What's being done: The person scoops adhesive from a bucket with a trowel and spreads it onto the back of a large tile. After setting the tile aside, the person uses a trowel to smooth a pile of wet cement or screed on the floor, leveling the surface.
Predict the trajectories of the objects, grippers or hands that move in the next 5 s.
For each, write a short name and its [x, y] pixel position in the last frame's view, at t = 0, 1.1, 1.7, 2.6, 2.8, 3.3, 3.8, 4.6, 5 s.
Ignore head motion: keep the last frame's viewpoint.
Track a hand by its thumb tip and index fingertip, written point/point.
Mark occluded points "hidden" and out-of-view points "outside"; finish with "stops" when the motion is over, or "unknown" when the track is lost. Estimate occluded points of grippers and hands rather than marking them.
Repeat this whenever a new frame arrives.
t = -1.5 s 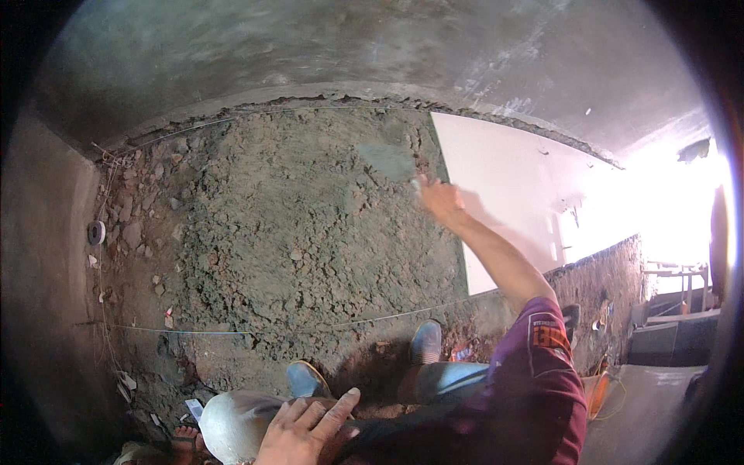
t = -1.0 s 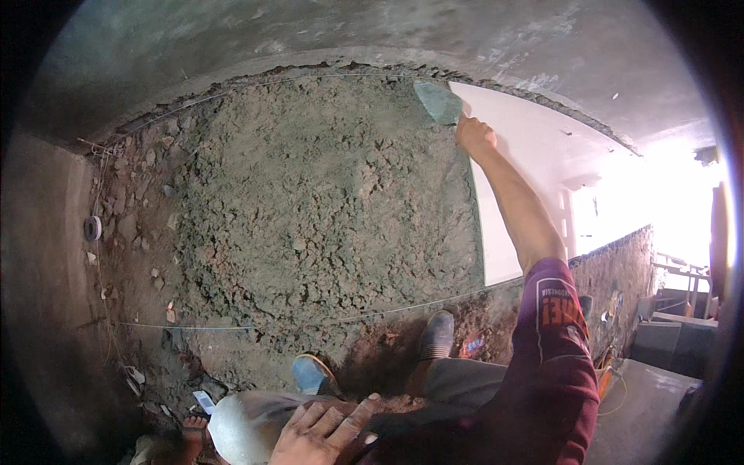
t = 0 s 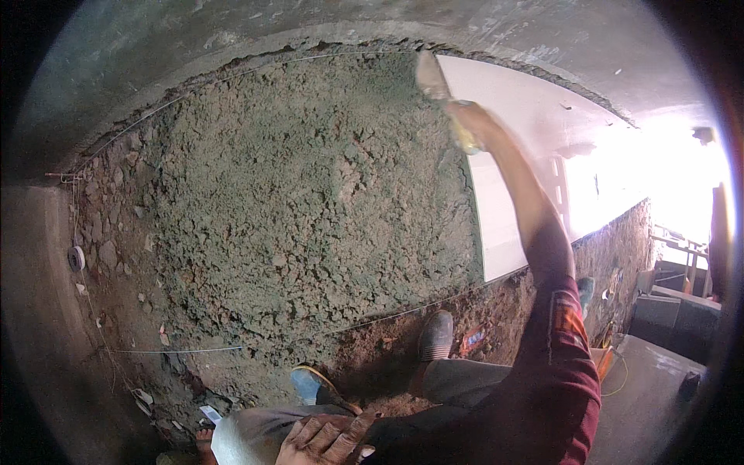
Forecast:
pointed trowel with yellow handle: [437, 88] [445, 82] [385, 93] [198, 131] [219, 106] [327, 81] [198, 130] [300, 82] [380, 99]
left hand: [349, 454]/[350, 438] [367, 456]/[364, 433] [360, 463]/[357, 442] outside/[344, 453] outside/[341, 455] outside/[346, 463] outside/[345, 464] outside outside
right hand: [442, 105]/[446, 116] [460, 99]/[465, 92] [401, 100]/[403, 113] [224, 148]/[231, 132] [242, 124]/[248, 109] [343, 103]/[346, 99] [205, 136]/[221, 141] [330, 100]/[334, 89] [369, 111]/[372, 116]

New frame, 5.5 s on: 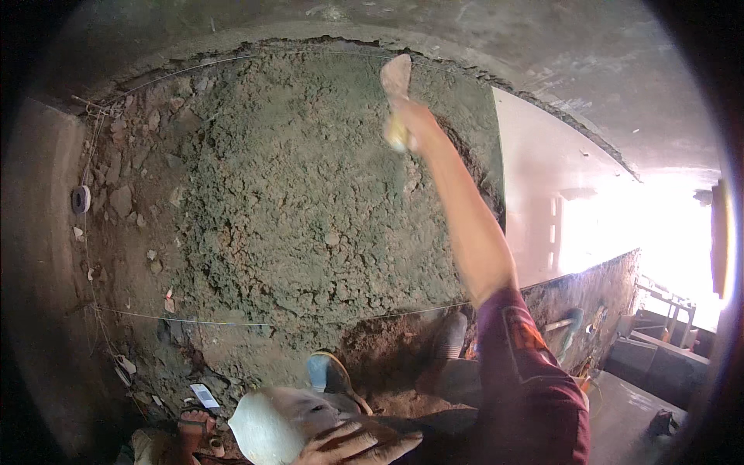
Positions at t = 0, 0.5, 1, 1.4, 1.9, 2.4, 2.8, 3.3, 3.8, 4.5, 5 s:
pointed trowel with yellow handle: [396, 86] [438, 89] [341, 86] [274, 79] [294, 187] [304, 284] [233, 252] [402, 237] [411, 221] [453, 274] [486, 213]
left hand: outside/[404, 439] [384, 460]/[415, 430] outside/[408, 439] outside/[388, 458] outside outside outside outside outside/[440, 450] outside/[446, 436] outside
right hand: [392, 99]/[394, 108] [463, 117]/[472, 110] [341, 103]/[345, 114] [289, 94]/[302, 84] [332, 184]/[332, 176] [347, 299]/[344, 284] [250, 281]/[257, 279] [409, 276]/[400, 276] [417, 250]/[410, 252] [490, 304]/[485, 287] [501, 250]/[503, 233]

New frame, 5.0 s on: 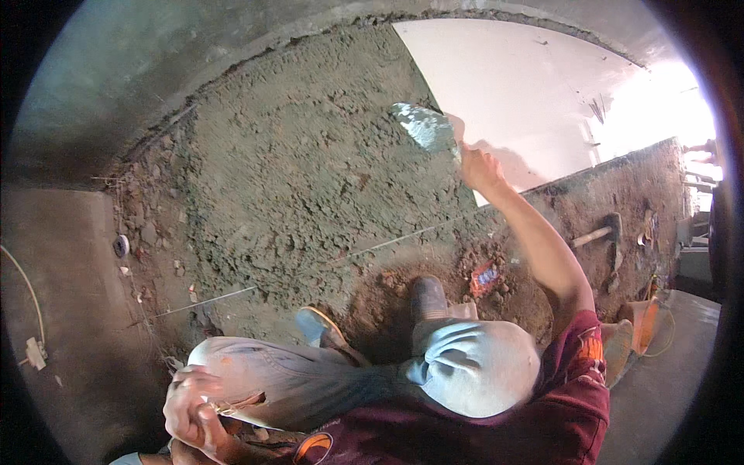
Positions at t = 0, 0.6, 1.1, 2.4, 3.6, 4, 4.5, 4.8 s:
pointed trowel with yellow handle: [432, 133] [407, 129] [423, 137] [417, 69] [346, 202] [332, 243] [277, 276] [305, 218]
left hand: [220, 412]/[199, 374] [214, 386]/[182, 364] [208, 375]/[182, 355] [227, 413]/[184, 405] [222, 422]/[192, 402] [225, 427]/[197, 401] [226, 436]/[198, 402] [221, 433]/[198, 402]
right hand: [465, 163]/[463, 147] [419, 169]/[415, 167] [394, 150]/[392, 159] [448, 71]/[456, 73] [369, 233]/[366, 233] [382, 247]/[372, 234] [326, 287]/[316, 272] [343, 246]/[343, 226]

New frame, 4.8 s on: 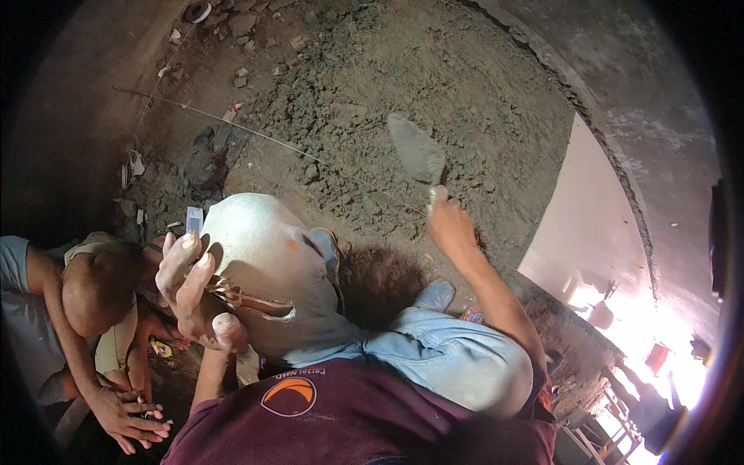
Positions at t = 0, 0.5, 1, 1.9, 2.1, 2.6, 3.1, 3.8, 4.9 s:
pointed trowel with yellow handle: [422, 158] [468, 219] [396, 171] [505, 250] [514, 269] [508, 270] [530, 193] [512, 258] [506, 248]
left hand: [225, 328]/[204, 255] [216, 329]/[200, 247] [218, 313]/[197, 237] [237, 299]/[201, 233] [255, 290]/[223, 228] [261, 266]/[236, 202] [275, 255]/[244, 194] [276, 288]/[248, 214] [227, 328]/[193, 247]
right hand: [432, 209]/[442, 194] [467, 268]/[476, 252] [401, 209]/[398, 205] [501, 302]/[509, 290] [500, 311]/[514, 301] [487, 284]/[480, 284] [509, 176]/[501, 180] [531, 286]/[534, 274] [501, 289]/[494, 284]

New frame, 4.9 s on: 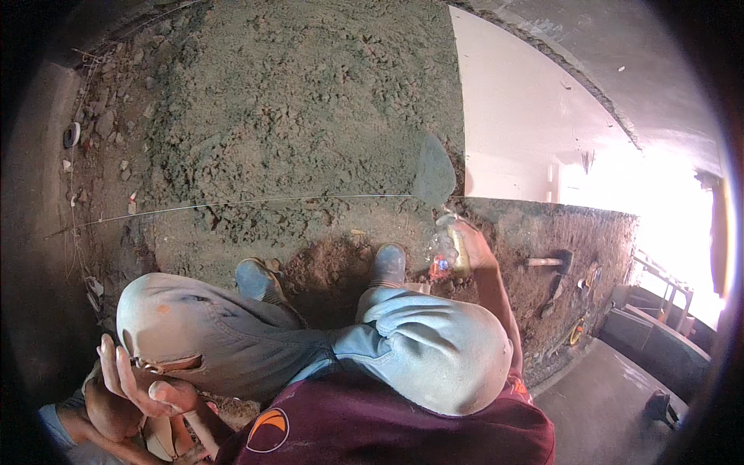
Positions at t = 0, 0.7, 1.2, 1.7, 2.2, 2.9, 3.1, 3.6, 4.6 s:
pointed trowel with yellow handle: [435, 180] [431, 178] [385, 179] [423, 97] [426, 181] [262, 181] [219, 179] [382, 181] [247, 154]
left hand: [152, 394]/[112, 346] [152, 393]/[112, 347] [149, 386]/[109, 335] [154, 390]/[115, 346] [152, 403]/[113, 348] [159, 421]/[120, 366] [158, 422]/[121, 366] [146, 401]/[121, 348] [111, 247]/[109, 229]
right hand: [452, 224]/[442, 223] [456, 220]/[463, 204] [372, 231]/[384, 226] [436, 144]/[444, 128] [419, 222]/[419, 218] [292, 223]/[293, 216] [240, 200]/[240, 204] [403, 220]/[393, 223] [268, 197]/[279, 188]

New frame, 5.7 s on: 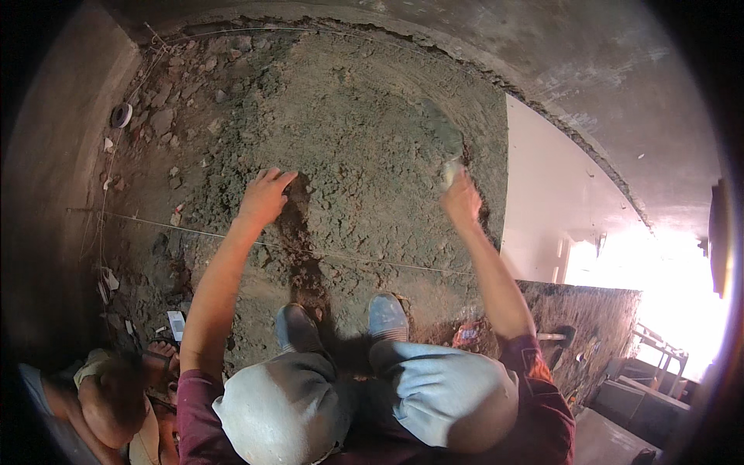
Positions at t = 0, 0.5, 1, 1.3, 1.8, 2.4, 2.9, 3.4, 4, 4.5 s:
pointed trowel with yellow handle: [444, 137] [437, 187] [352, 209] [286, 216] [310, 228] [282, 240] [304, 129] [344, 52] [352, 44] [329, 141]
left hand: [281, 198]/[288, 175] [287, 195]/[297, 178] [262, 183]/[266, 173] [220, 164]/[217, 150] [218, 270]/[212, 260] [229, 248]/[214, 235] [229, 251]/[214, 238] [235, 259]/[217, 243] stops
right hand: [441, 191]/[456, 173] [418, 245]/[437, 224] [319, 268]/[350, 240] [302, 271]/[313, 235] [346, 231]/[346, 236] [330, 238]/[332, 220] [341, 134]/[345, 121] [366, 69]/[377, 62] [381, 64]/[385, 54] [367, 159]/[359, 140]

